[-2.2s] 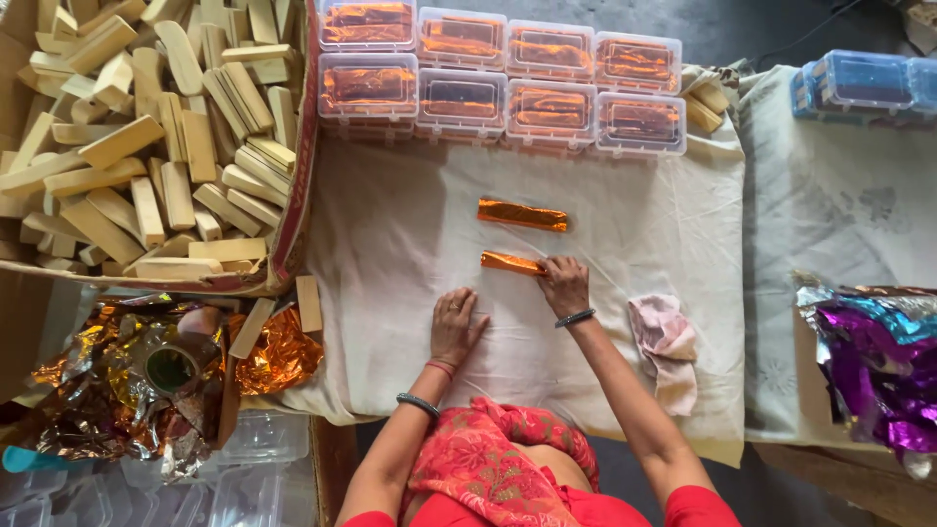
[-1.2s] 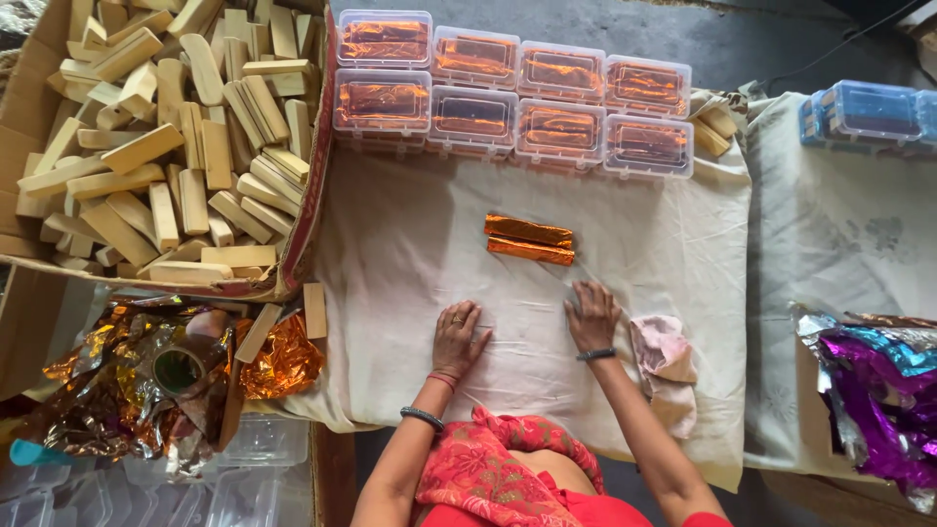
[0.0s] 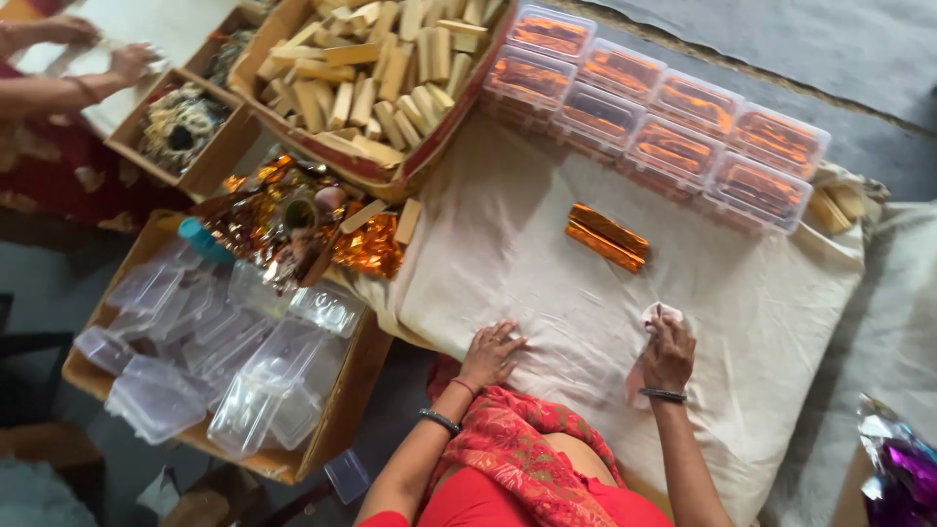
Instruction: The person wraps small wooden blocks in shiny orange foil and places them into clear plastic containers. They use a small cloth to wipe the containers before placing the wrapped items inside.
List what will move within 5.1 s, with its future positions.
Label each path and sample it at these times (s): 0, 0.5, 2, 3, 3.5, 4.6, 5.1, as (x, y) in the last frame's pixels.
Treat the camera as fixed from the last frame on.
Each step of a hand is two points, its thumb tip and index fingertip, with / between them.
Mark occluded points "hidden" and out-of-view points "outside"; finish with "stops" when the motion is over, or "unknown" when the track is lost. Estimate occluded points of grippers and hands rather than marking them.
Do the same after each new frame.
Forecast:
small pink cloth: (656, 340) (653, 334) (651, 328) (633, 335) (573, 291) (563, 266) (527, 292)
clear plastic hinged container: hidden hidden (355, 307) (552, 290) (547, 289) (545, 289) (553, 289)
left hand: (516, 364)/(525, 337) (459, 341)/(460, 328) (321, 296)/(321, 300) (527, 319)/(517, 255) (525, 322)/(520, 257) (521, 318)/(520, 256) (520, 314)/(519, 255)
right hand: (652, 338)/(653, 317) (638, 340)/(649, 329) (645, 335)/(643, 314) (642, 330)/(648, 335) (567, 288)/(582, 269) (557, 277)/(557, 264) (526, 318)/(516, 295)

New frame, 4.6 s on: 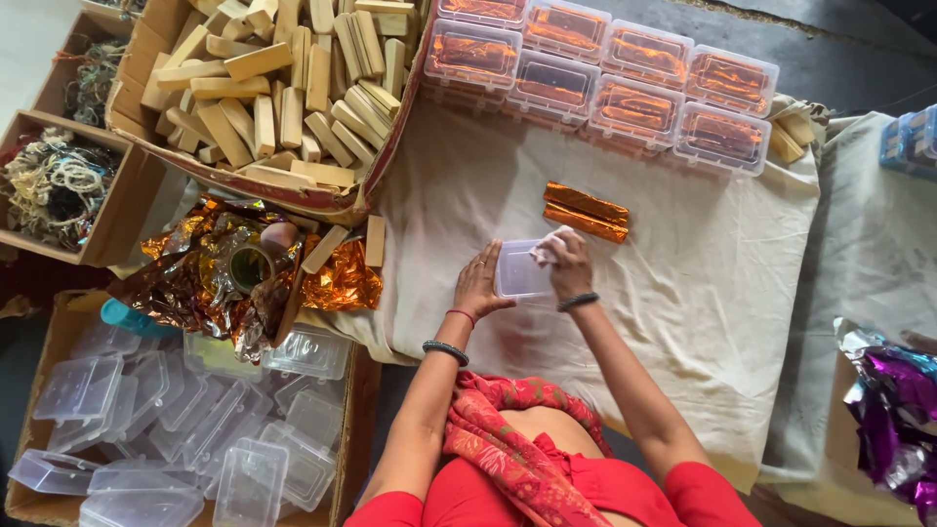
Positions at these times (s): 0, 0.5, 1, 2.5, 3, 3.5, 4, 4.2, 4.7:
small pink cloth: (552, 247) (524, 285) (628, 284) (663, 302) (663, 302) (663, 302) (654, 299) (648, 300) (634, 257)
clear plastic hinged container: (533, 269) (541, 268) (541, 268) (538, 265) (544, 267) (549, 271) (548, 270) (546, 268) (561, 274)
left hand: (515, 304)/(499, 240) (512, 300)/(498, 240) (508, 295)/(498, 239) (517, 299)/(491, 241) (523, 299)/(497, 238) (525, 229)/(517, 209) (508, 231)/(511, 235) (500, 230)/(504, 236) (512, 238)/(523, 232)
right hand: (544, 256)/(542, 244) (524, 308)/(510, 288) (638, 289)/(629, 270) (579, 295)/(550, 241) (583, 251)/(575, 236) (593, 249)/(587, 236) (634, 297)/(648, 261) (627, 343)/(629, 289) (623, 274)/(627, 250)

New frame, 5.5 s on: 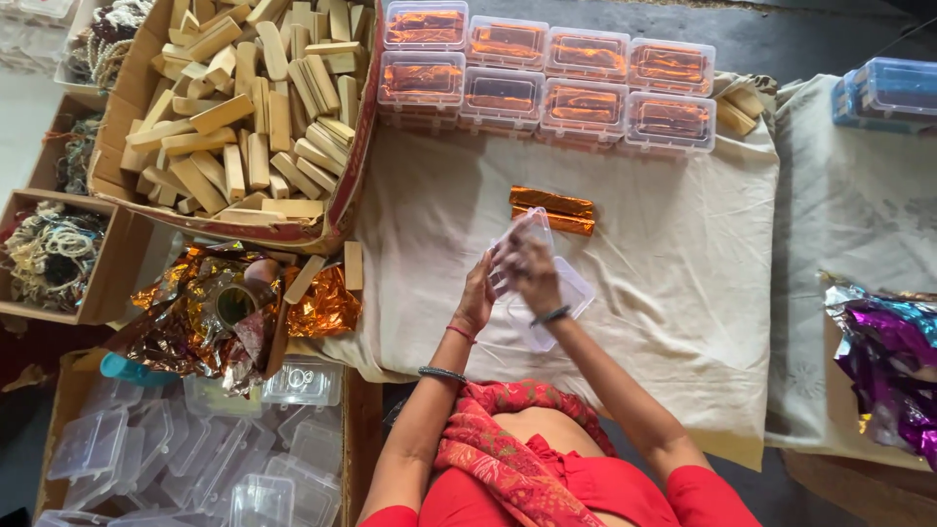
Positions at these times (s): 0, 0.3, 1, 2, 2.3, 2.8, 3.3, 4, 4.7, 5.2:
small pink cloth: (515, 253) (539, 225) (548, 271) hidden hidden (576, 258) hidden hidden hidden (515, 268)
clear plastic hinged container: (539, 281) (527, 281) (517, 277) (541, 253) (522, 242) (540, 258) (540, 259) (511, 250) (524, 254) (489, 236)
left hand: (485, 254)/(503, 244) (488, 252)/(505, 242) (482, 259)/(483, 250) (493, 282)/(511, 252) (495, 278)/(502, 247) (490, 292)/(517, 259) (498, 295)/(521, 260) (483, 284)/(494, 255) (482, 293)/(506, 257) (472, 263)/(476, 248)
right hand: (509, 265)/(515, 240) (539, 247)/(544, 222) (555, 288)/(549, 269) (521, 264)/(527, 246) (501, 291)/(498, 276) (545, 262)/(543, 252) (524, 296)/(519, 283) (510, 254)/(517, 239) (506, 281)/(514, 263) (513, 267)/(505, 249)

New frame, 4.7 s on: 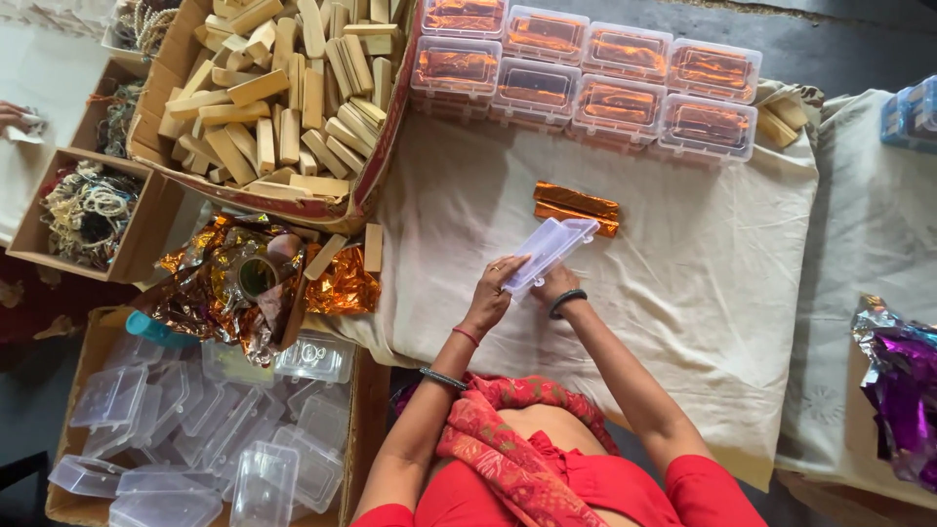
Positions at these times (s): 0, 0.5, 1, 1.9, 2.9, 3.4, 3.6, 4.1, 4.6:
small pink cloth: hidden (537, 266) (502, 291) hidden hidden (550, 267) (553, 253) (546, 260) hidden
clear plastic hinged container: (548, 253) (514, 232) (529, 238) (547, 251) (546, 252) (512, 242) (531, 242) (538, 243) (543, 242)
left hand: (502, 290)/(529, 256) (494, 259)/(500, 243) (503, 249)/(511, 238) (524, 275)/(532, 254) (499, 285)/(527, 254) (493, 254)/(499, 241) (511, 263)/(517, 248) (518, 271)/(524, 262) (516, 256)/(522, 249)
right hand: (526, 279)/(537, 261) (535, 266)/(528, 247) (502, 299)/(501, 295) (539, 271)/(548, 251) (549, 271)/(545, 268) (557, 284)/(551, 260) (554, 254)/(559, 235) (545, 265)/(548, 259) (513, 302)/(504, 286)

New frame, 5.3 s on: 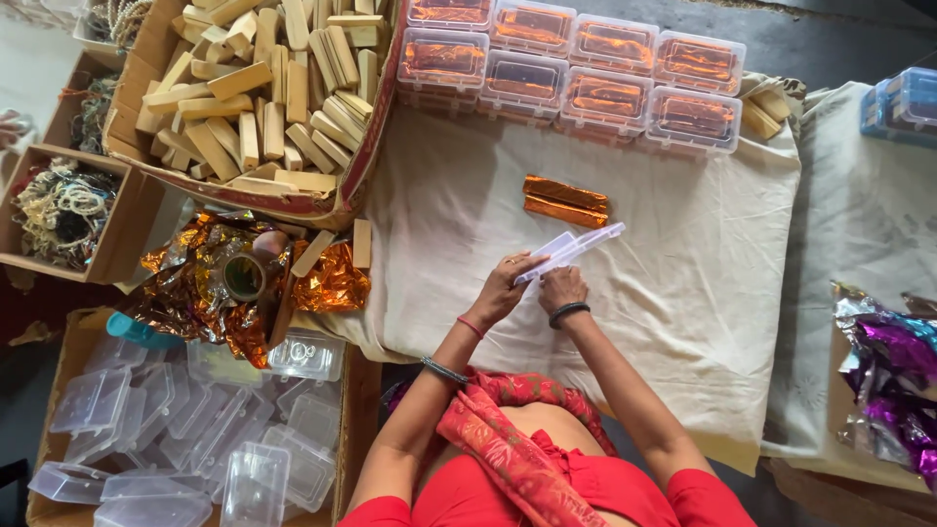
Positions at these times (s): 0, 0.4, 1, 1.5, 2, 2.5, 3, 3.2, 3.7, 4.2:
small pink cloth: hidden (522, 305) (605, 299) (563, 257) (565, 320) (583, 274) (597, 283) (596, 271) (577, 243) (586, 263)
clear plastic hinged container: (565, 252) (528, 242) (508, 249) (500, 246) (515, 264) (525, 270) (514, 283) (493, 293) (522, 315) (555, 299)
left hand: (529, 275)/(545, 253) (507, 254)/(512, 242) (503, 276)/(472, 265) (493, 274)/(491, 279) (482, 278)/(478, 282) (493, 284)/(471, 249) (471, 288)/(466, 262) (448, 300)/(445, 275) (479, 313)/(477, 289) (523, 297)/(522, 274)
right hand: (543, 284)/(547, 278) (522, 333)/(524, 305) (607, 298)/(607, 285) (558, 267)/(560, 255) (572, 334)/(569, 320) (587, 284)/(590, 267) (597, 284)/(608, 267) (598, 261)/(613, 247) (583, 228)/(582, 227) (580, 276)/(588, 259)

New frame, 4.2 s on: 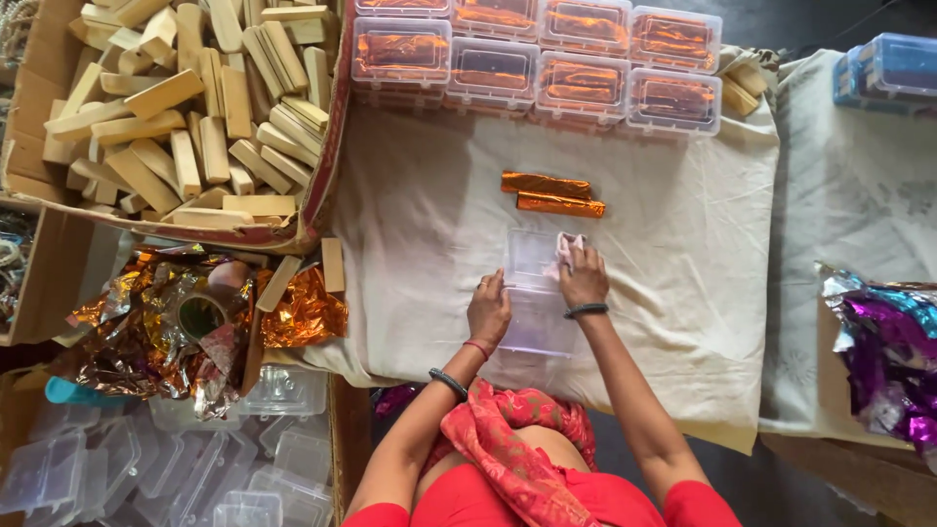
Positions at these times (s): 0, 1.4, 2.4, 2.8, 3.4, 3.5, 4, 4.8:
small pink cloth: (567, 250) (559, 291) (525, 263) (520, 287) (514, 319) (568, 303) (681, 293) (681, 293)
clear plastic hinged container: (539, 291) (548, 288) (513, 235) (531, 256) (476, 251) (473, 253) (488, 252) (487, 262)
left hand: (507, 292)/(503, 268) (509, 297)/(502, 263) (487, 263)/(492, 262) (500, 290)/(503, 270) (447, 255)/(456, 253) (438, 253)/(449, 253) (452, 243)/(442, 240) (456, 285)/(445, 258)
right hand: (561, 264)/(569, 246) (569, 309)/(566, 280) (506, 282)/(511, 266) (510, 294)/(520, 278) (524, 314)/(510, 306) (578, 302)/(568, 288) (610, 290)/(617, 274) (575, 209)/(575, 205)

